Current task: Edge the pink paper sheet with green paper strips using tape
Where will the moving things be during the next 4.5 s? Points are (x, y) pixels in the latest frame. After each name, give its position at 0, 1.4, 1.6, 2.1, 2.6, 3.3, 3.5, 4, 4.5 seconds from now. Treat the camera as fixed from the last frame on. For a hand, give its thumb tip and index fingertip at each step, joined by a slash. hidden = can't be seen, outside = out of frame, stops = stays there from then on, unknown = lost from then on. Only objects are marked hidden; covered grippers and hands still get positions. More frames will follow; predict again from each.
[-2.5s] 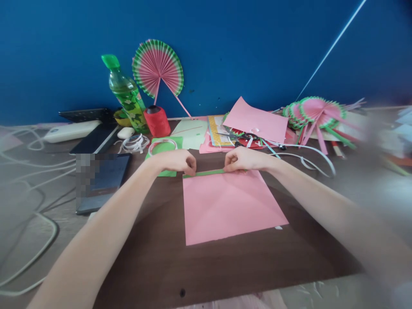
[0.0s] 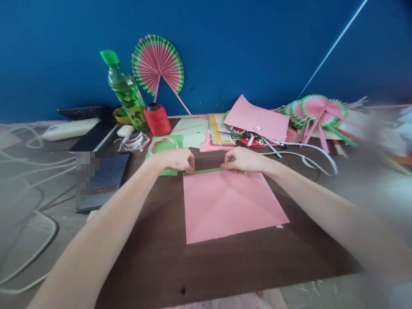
left hand: (193, 175)/(189, 174) (193, 175)/(189, 173) (193, 176)/(186, 173) (182, 177)/(175, 173) (209, 169)/(200, 168) (208, 172)/(209, 171) (207, 172)/(209, 171) (206, 172)/(215, 170) (206, 171)/(215, 170)

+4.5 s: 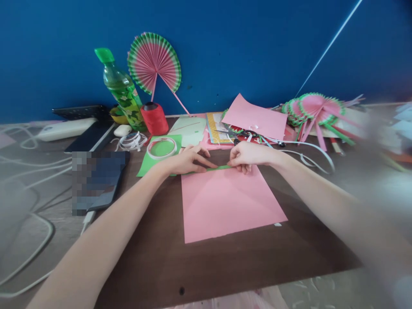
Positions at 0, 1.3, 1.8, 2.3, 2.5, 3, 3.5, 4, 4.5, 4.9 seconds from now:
pink paper sheet: (229, 201) (229, 201) (229, 201) (229, 201) (229, 201) (229, 201) (229, 201) (230, 200) (222, 204) (206, 201)
green paper strip: (217, 168) (217, 168) (229, 166) (234, 165) (237, 165) (225, 166) (225, 166) (225, 166) (232, 167) (201, 169)
left hand: (204, 171)/(214, 170) (203, 169)/(215, 170) (223, 178)/(228, 162) (226, 179)/(230, 161) (227, 180)/(234, 162) (226, 180)/(234, 165) (226, 180)/(235, 165) (225, 180)/(234, 165) (220, 184)/(228, 169) (198, 160)/(201, 152)
right hand: (228, 168)/(234, 168) (233, 169)/(237, 168) (234, 167)/(238, 167) (239, 167)/(244, 165) (240, 167)/(246, 165) (242, 167)/(250, 164) (246, 166)/(258, 162) (245, 162)/(260, 161) (244, 165)/(259, 162) (238, 155)/(248, 157)

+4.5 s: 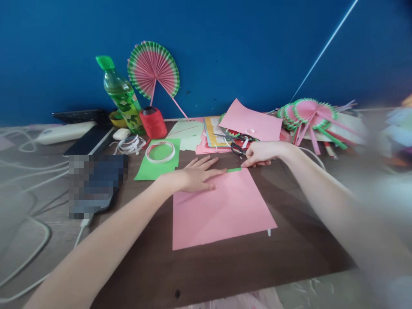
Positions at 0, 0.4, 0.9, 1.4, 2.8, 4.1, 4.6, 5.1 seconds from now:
pink paper sheet: (219, 207) (202, 205) stops
green paper strip: (229, 171) (198, 172) stops
white tape roll: (160, 153) (160, 153) (159, 150) (157, 151) (182, 139) (183, 144) stops
left hand: (216, 187)/(225, 172) (196, 164)/(198, 156) (167, 159)/(166, 157) (164, 161)/(163, 158) (196, 147)/(197, 134) (191, 146)/(198, 138) (194, 141)/(199, 143) (195, 143)/(198, 147)
right hand: (240, 169)/(254, 165) (234, 159)/(244, 160) (234, 146)/(233, 148) (222, 150)/(220, 152) (193, 140)/(193, 134) (198, 137)/(196, 134) (194, 136)/(199, 140) (196, 139)/(199, 142)

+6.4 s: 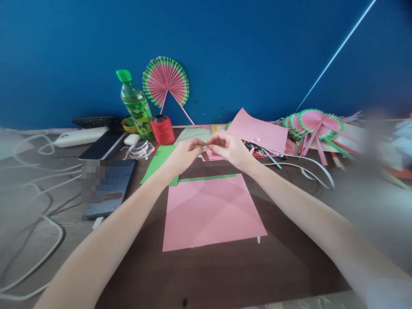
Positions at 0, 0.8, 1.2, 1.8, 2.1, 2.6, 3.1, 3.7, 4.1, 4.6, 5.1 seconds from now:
white tape roll: (196, 151) (197, 152) (180, 142) (166, 154) stops
small piece of white tape: hidden hidden (212, 141) hidden hidden hidden (208, 157) (211, 157) stops
left hand: (205, 148)/(209, 151) (208, 150)/(210, 154) (186, 141)/(190, 143) (186, 157)/(185, 151) (188, 160)/(186, 155) (188, 159)/(189, 154) (204, 158)/(206, 162) (206, 159)/(205, 161) (209, 155)/(208, 157) stops
right hand: (208, 147)/(209, 145) (208, 148)/(211, 151) (211, 140)/(214, 141) (207, 150)/(197, 135) (208, 153)/(198, 138) (204, 160)/(192, 151) (211, 160)/(209, 145) (214, 155)/(216, 148) (212, 156)/(213, 158) stops

